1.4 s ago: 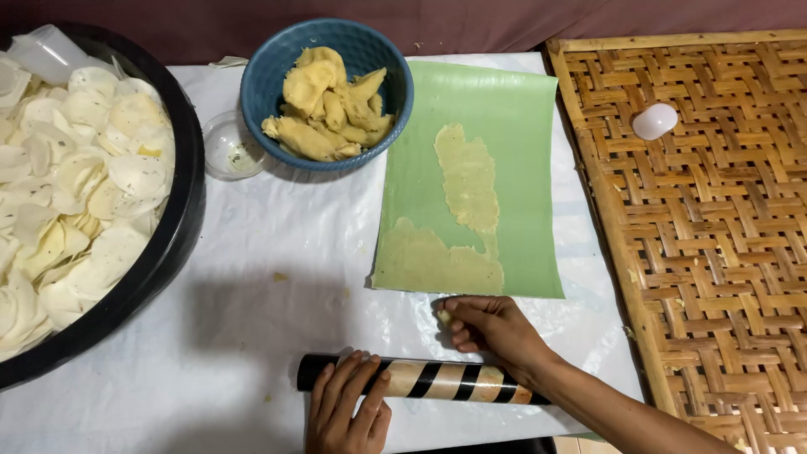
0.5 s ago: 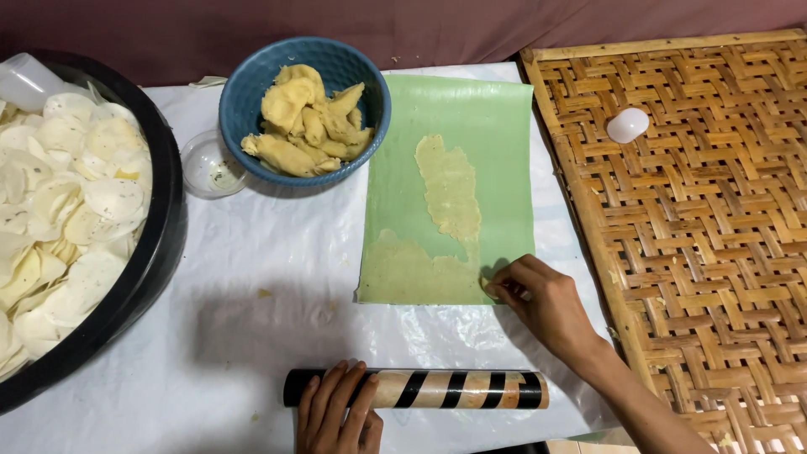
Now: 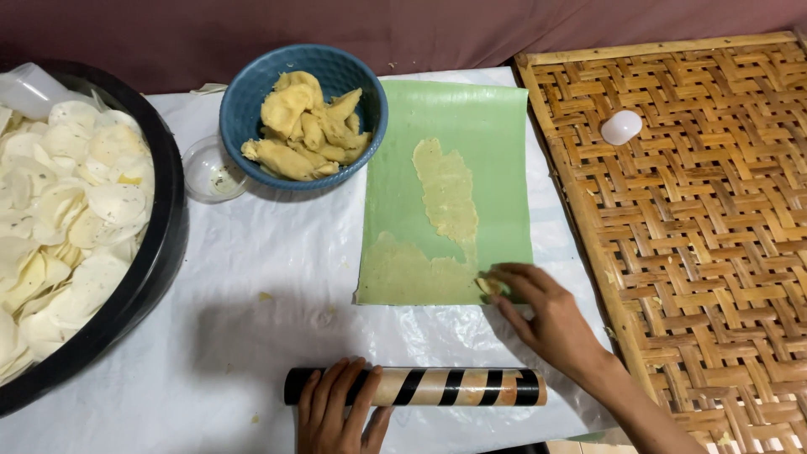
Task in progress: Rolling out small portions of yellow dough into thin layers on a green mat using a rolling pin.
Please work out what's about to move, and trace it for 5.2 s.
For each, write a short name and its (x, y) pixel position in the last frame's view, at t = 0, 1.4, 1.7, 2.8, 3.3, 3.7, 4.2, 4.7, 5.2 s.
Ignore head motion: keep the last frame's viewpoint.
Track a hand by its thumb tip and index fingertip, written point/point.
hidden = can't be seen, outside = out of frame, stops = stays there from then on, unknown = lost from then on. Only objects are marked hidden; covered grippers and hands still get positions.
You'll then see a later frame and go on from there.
black-striped rolling pin: (415, 386) (452, 291) (451, 298) (452, 316) (455, 312) (455, 310) (459, 353) (454, 361) (444, 304)
small yellow dough piece: (484, 286) (503, 298) stops
left hand: (387, 398)/(379, 371) (444, 294)/(434, 251) (447, 316)/(438, 267) (450, 318)/(435, 270) (455, 327)/(435, 273) (453, 314)/(436, 264) (445, 381)/(434, 348) (448, 380)/(440, 343) (442, 285)/(422, 247)
right hand: (498, 301)/(490, 273) (510, 280)/(509, 237) (508, 294)/(510, 251) (512, 324)/(524, 276) (527, 324)/(523, 281) (514, 320)/(523, 274) (523, 386)/(526, 369) (530, 377)/(540, 355) (501, 287)/(501, 250)

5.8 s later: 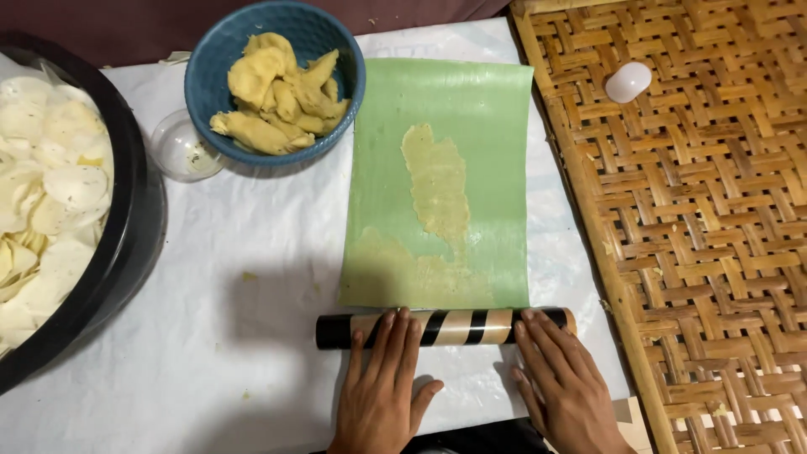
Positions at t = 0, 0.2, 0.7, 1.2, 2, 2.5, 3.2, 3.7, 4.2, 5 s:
black-striped rolling pin: (445, 327) (438, 341) (419, 359) (371, 368) (361, 368) (379, 355) (391, 350) (415, 354) (422, 347) (422, 347)
small yellow dough piece: (478, 303) (478, 303) (478, 303) (478, 303) (478, 303) (478, 303) (454, 350) (465, 327) (496, 271) (492, 290)
left hand: (444, 382)/(417, 323) (410, 366)/(409, 347) (386, 373)/(386, 347) (341, 381)/(346, 361) (335, 386)/(336, 363) (365, 353)/(372, 341) (381, 352)/(390, 338) (405, 350)/(417, 342) (414, 353)/(410, 331) (417, 356)/(413, 331)
right hand: (514, 368)/(516, 324) (536, 345)/(535, 315) (509, 331)/(496, 325) (489, 323)/(467, 313) (450, 310)/(444, 321) (468, 342)/(467, 333) (462, 358)/(466, 320) (476, 321)/(463, 312) (507, 282)/(494, 254) (509, 311)/(495, 288)

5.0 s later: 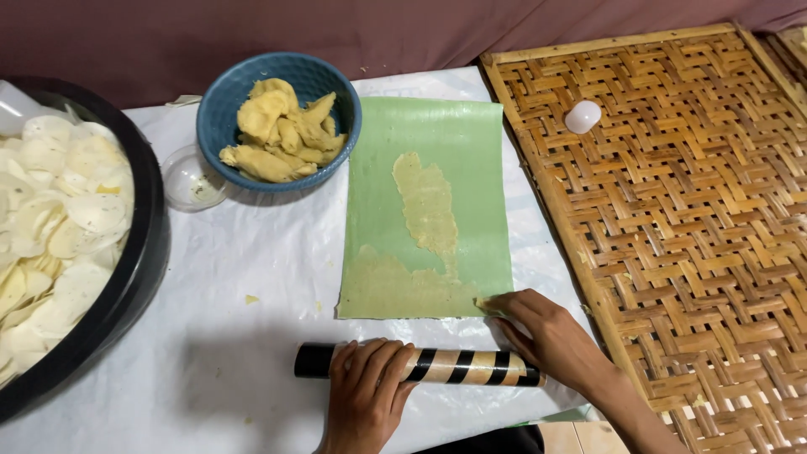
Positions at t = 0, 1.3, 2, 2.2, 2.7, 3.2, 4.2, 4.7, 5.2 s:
black-striped rolling pin: (420, 364) (423, 362) (421, 301) (422, 294) (423, 298) (425, 305) (433, 364) (409, 396) (393, 392)
left hand: (416, 374)/(411, 349) (417, 376)/(407, 342) (433, 308)/(428, 271) (436, 297)/(430, 258) (439, 314)/(429, 265) (435, 279)/(421, 240) (414, 382)/(423, 367) (396, 410)/(391, 399) (392, 404)/(381, 387)
right hand: (497, 324)/(483, 303) (502, 292)/(510, 260) (502, 280)/(505, 276) (502, 270)/(499, 248) (493, 285)/(503, 242) (497, 284)/(499, 244) (500, 357)/(512, 338) (488, 341)/(484, 334) (486, 299)/(453, 324)

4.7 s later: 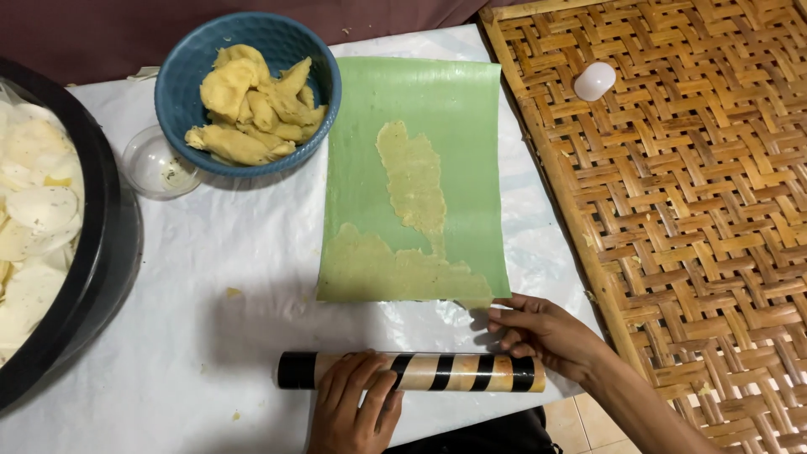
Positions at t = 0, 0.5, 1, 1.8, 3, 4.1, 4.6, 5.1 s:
black-striped rolling pin: (411, 372) (395, 367) (397, 367) (398, 366) (419, 346) (419, 270) (420, 272) (428, 309)
left hand: (398, 386)/(393, 375) (394, 380)/(382, 363) (389, 379)/(382, 363) (396, 378)/(384, 361) (444, 366)/(406, 331) (461, 270)/(432, 224) (450, 272)/(427, 223) (451, 358)/(439, 306)
right hand: (493, 316)/(489, 308) (492, 273)/(457, 298) (494, 301)/(499, 303) (492, 296)/(489, 285) (496, 282)/(506, 284) (501, 243)/(497, 209) (501, 247)/(508, 203) (515, 325)/(516, 279)

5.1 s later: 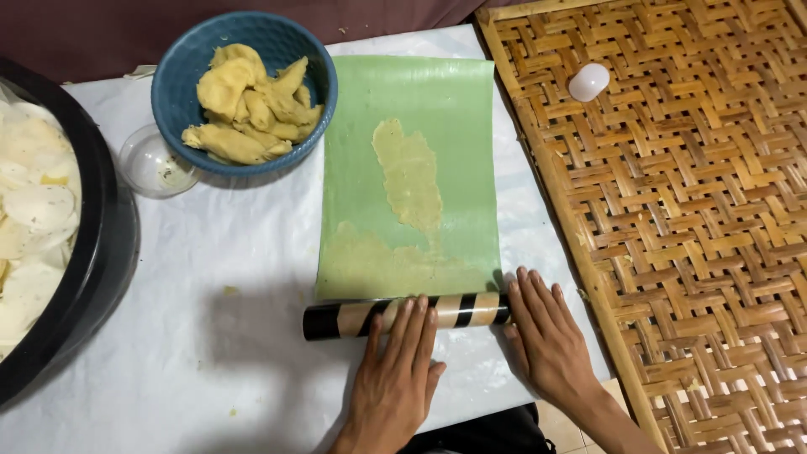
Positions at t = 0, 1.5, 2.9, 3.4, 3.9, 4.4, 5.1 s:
black-striped rolling pin: (424, 313) (396, 363) (364, 388) (366, 379) (367, 378) (373, 371) (426, 313)
green mat: (410, 177) (411, 178) (406, 152) stops
left hand: (447, 362)/(434, 310) (390, 376)/(391, 350) (360, 413)/(362, 362) (354, 377)/(360, 358) (360, 396)/(363, 353) (368, 393)/(372, 347) (424, 332)/(408, 294)
right hand: (509, 328)/(510, 283) (466, 292)/(459, 295) (283, 117)/(287, 126) (260, 140)/(270, 152) (270, 133)/(254, 142) (329, 145)/(250, 104) (483, 157)/(485, 135)

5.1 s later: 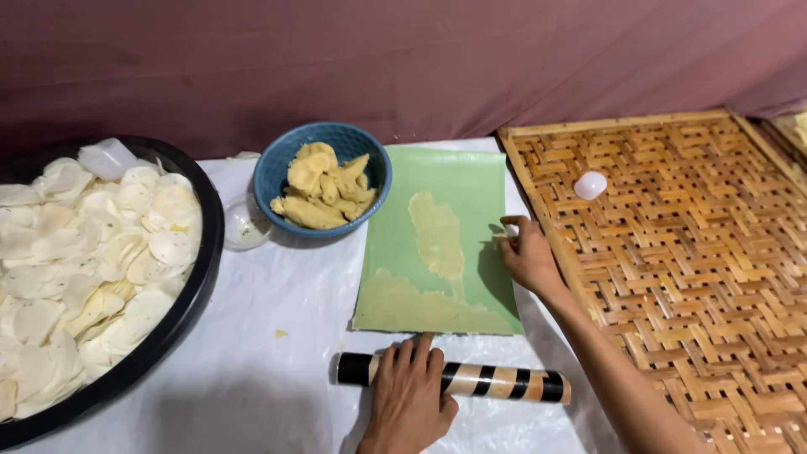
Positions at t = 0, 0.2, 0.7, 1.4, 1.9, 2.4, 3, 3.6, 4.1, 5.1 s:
black-striped rolling pin: (453, 378) (447, 374) (447, 382) (437, 333) (448, 310) (445, 307) (443, 300) (440, 289) (433, 278) (437, 295)
small yellow dough lump: (509, 240) (501, 267) (506, 315) (503, 304) stops
left hand: (451, 397)/(437, 358) (445, 392)/(434, 365) (437, 399)/(433, 372) (430, 350)/(442, 313) (464, 325)/(466, 284) (472, 304)/(460, 269) (470, 297)/(455, 262) (470, 270)/(455, 240) (459, 250)/(445, 223) (457, 263)/(438, 231)
right hand: (504, 240)/(505, 221) (499, 267)/(502, 265) (512, 331)/(497, 309) (563, 295)/(539, 283) (527, 294)/(519, 273) (520, 291)/(521, 255) (508, 282)/(513, 250) (504, 258)/(508, 227) (498, 239)/(502, 212) (487, 268)/(493, 233)

